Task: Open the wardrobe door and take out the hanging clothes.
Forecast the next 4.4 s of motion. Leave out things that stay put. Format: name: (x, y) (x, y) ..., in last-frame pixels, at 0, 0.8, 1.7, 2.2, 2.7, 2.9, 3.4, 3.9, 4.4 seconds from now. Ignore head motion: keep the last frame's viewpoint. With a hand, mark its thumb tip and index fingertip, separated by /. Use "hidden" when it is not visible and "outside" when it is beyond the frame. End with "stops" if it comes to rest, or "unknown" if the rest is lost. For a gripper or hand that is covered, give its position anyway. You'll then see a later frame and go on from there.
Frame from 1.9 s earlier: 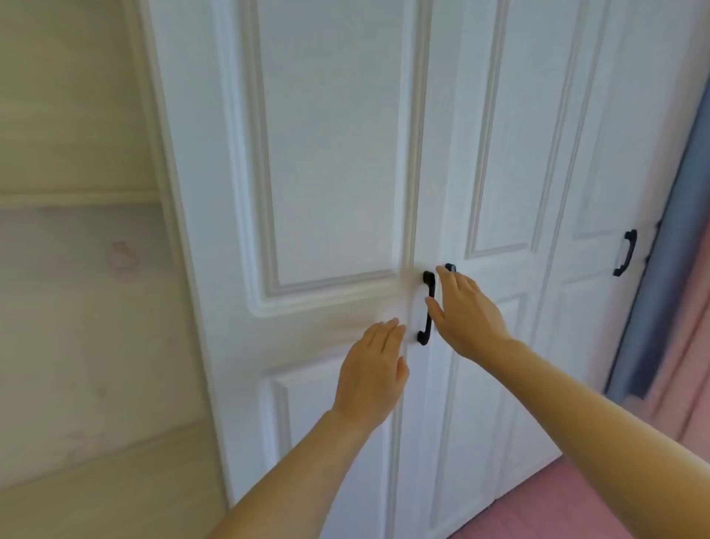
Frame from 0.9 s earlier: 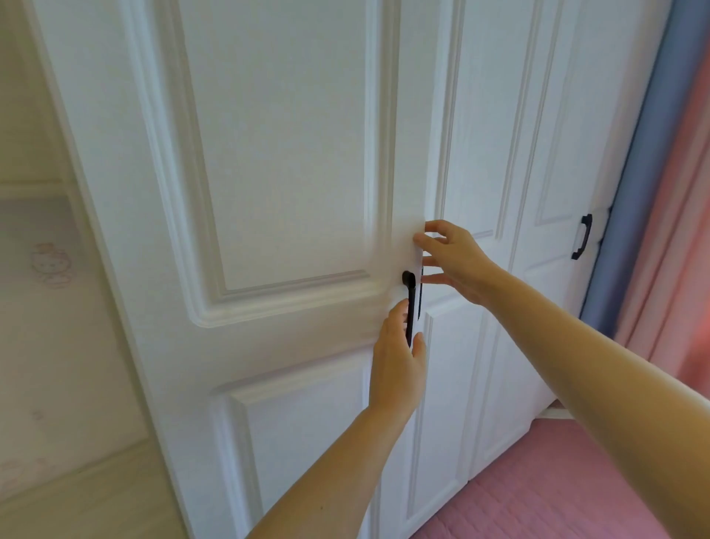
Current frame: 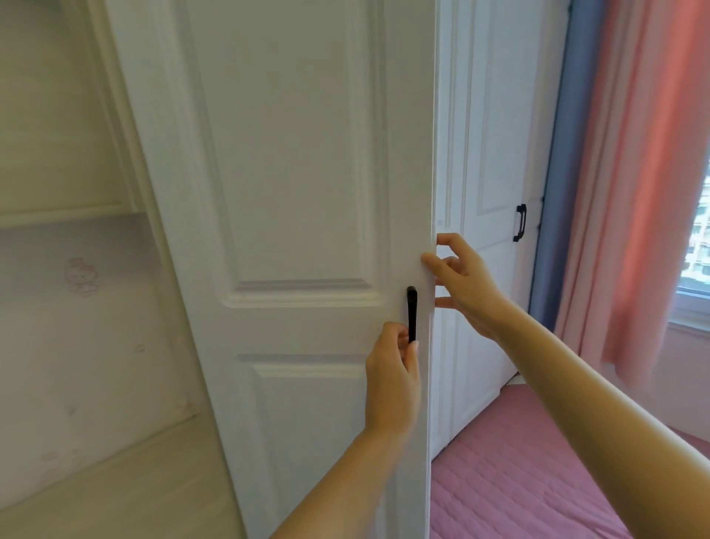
white wardrobe door: (305, 267) (210, 341) (179, 323) (169, 382) stops
camouflage jacket and white shirt on hangers: hidden hidden (296, 421) (296, 421) (296, 421) (296, 421) (296, 421) (276, 384) (277, 371)
left hand: (414, 339)/(415, 336) outside/(234, 500) outside outside (368, 412)/(342, 374) (332, 359)/(310, 327) (271, 307)/(259, 300) (252, 303)/(245, 300) (245, 284)/(240, 277)
right hand: (424, 252)/(422, 245) (227, 423)/(254, 336) (187, 521)/(195, 387) (386, 477)/(369, 406) (397, 388)/(385, 343) (363, 341)/(354, 309) (285, 293)/(283, 282) (262, 289)/(268, 282) (265, 280)/(267, 271)

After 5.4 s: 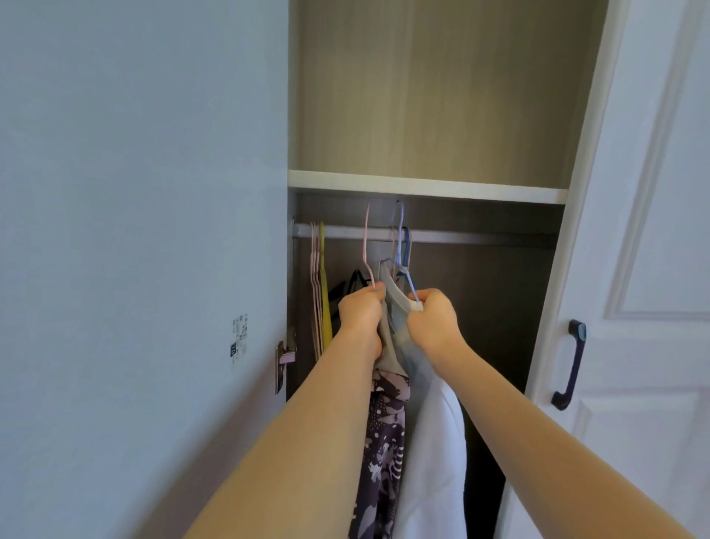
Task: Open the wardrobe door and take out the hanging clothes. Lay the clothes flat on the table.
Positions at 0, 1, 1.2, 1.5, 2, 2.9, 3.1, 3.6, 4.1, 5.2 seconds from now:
camouflage jacket and white shirt on hangers: (405, 445) outside outside outside hidden hidden hidden hidden hidden hidden
left hand: (385, 293)/(388, 285) outside unknown
right hand: (412, 317)/(409, 300) outside unknown

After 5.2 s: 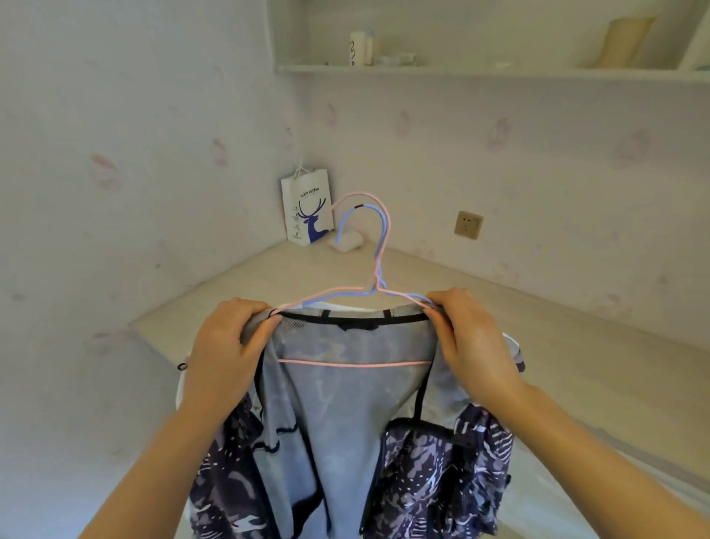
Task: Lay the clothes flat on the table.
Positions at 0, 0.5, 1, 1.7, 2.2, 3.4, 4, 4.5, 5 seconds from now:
camouflage jacket and white shirt on hangers: (349, 445) (277, 346) (285, 291) (296, 307) (295, 336) (294, 328) (296, 333) (293, 341) (293, 341)
left hand: (276, 315)/(277, 318) (221, 240)/(224, 238) (234, 208)/(236, 208) (258, 227)/(257, 230) (258, 253)/(256, 251) (271, 256)/(269, 252) (280, 261)/(272, 257) (280, 274)/(271, 263) (286, 301)/(279, 291)
right hand: (429, 305)/(423, 302) (333, 237)/(335, 239) (317, 202)/(317, 204) (314, 223)/(312, 223) (312, 250)/(312, 253) (305, 247)/(307, 250) (306, 248)/(309, 250) (311, 256)/(312, 251) (323, 285)/(325, 278)

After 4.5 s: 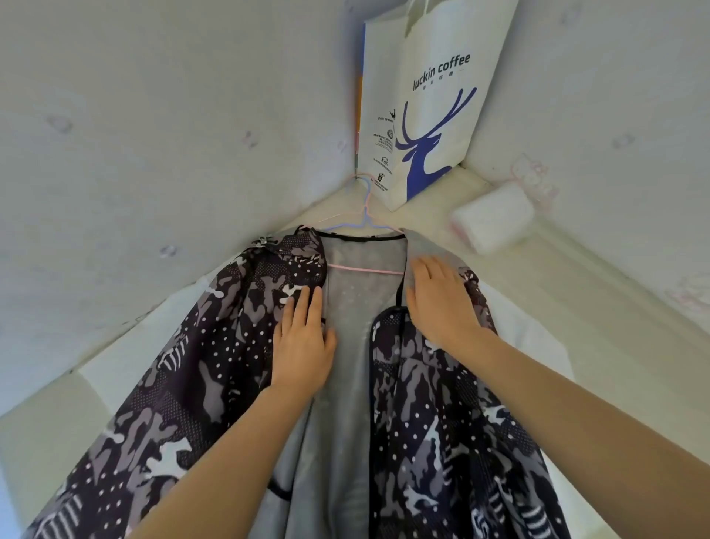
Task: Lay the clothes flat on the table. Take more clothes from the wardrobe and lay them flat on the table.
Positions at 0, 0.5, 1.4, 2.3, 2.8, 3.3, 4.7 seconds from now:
left hand: (330, 323)/(312, 285) (336, 481)/(322, 427) outside unknown
right hand: (412, 285)/(417, 260) (446, 459)/(451, 411) outside unknown

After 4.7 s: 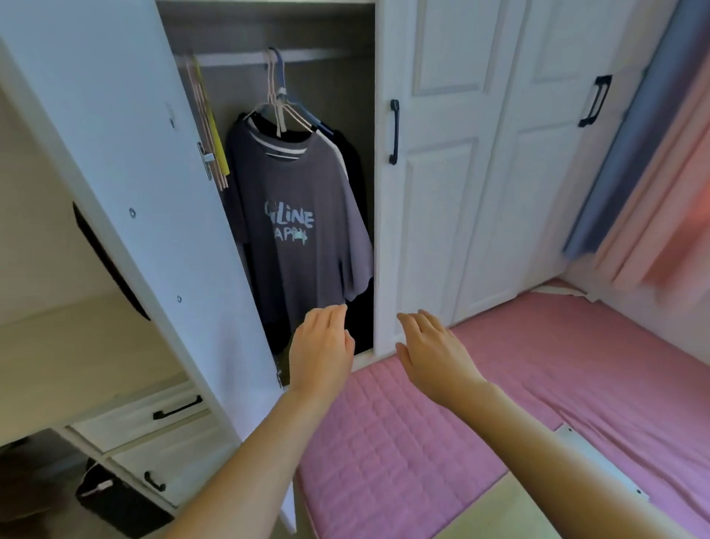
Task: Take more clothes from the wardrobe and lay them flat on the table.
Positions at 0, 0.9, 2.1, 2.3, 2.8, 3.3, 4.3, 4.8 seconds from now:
gray printed T-shirt and striped white shirt on hangers: (300, 233) (300, 233) (300, 218) (295, 215) (298, 197) (326, 214) (387, 393) outside
left hand: (346, 332)/(343, 310) (325, 160)/(323, 135) (277, 128)/(266, 123) (265, 118)/(269, 115) (270, 99)/(273, 95) (300, 116)/(310, 115) (370, 236)/(391, 243) (408, 380)/(424, 411)
right hand: (401, 341)/(401, 319) (350, 170)/(347, 151) (290, 136)/(295, 130) (285, 133)/(286, 130) (286, 108)/(279, 114) (318, 122)/(311, 125) (405, 273)/(391, 293) (451, 426)/(448, 453)

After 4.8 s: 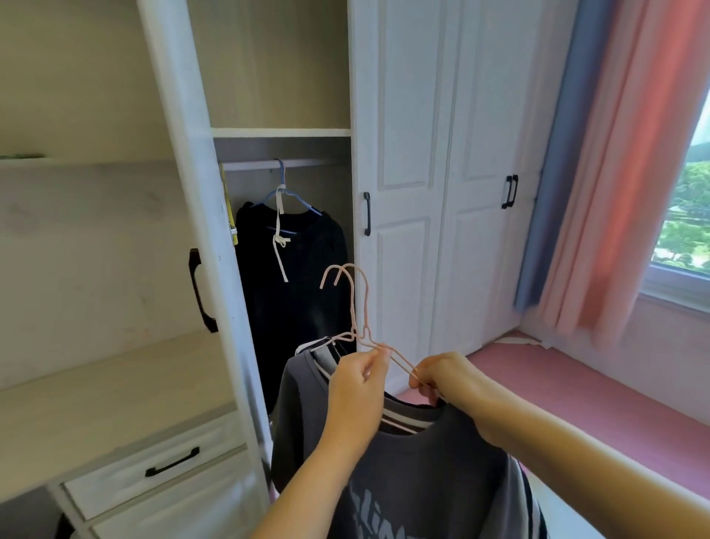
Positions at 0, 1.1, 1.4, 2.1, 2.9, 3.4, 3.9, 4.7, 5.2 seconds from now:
gray printed T-shirt and striped white shirt on hangers: (399, 489) hidden hidden outside outside outside outside outside outside
left hand: (386, 347)/(397, 370) outside outside outside unknown
right hand: (415, 379)/(412, 388) outside outside outside outside outside outside outside outside

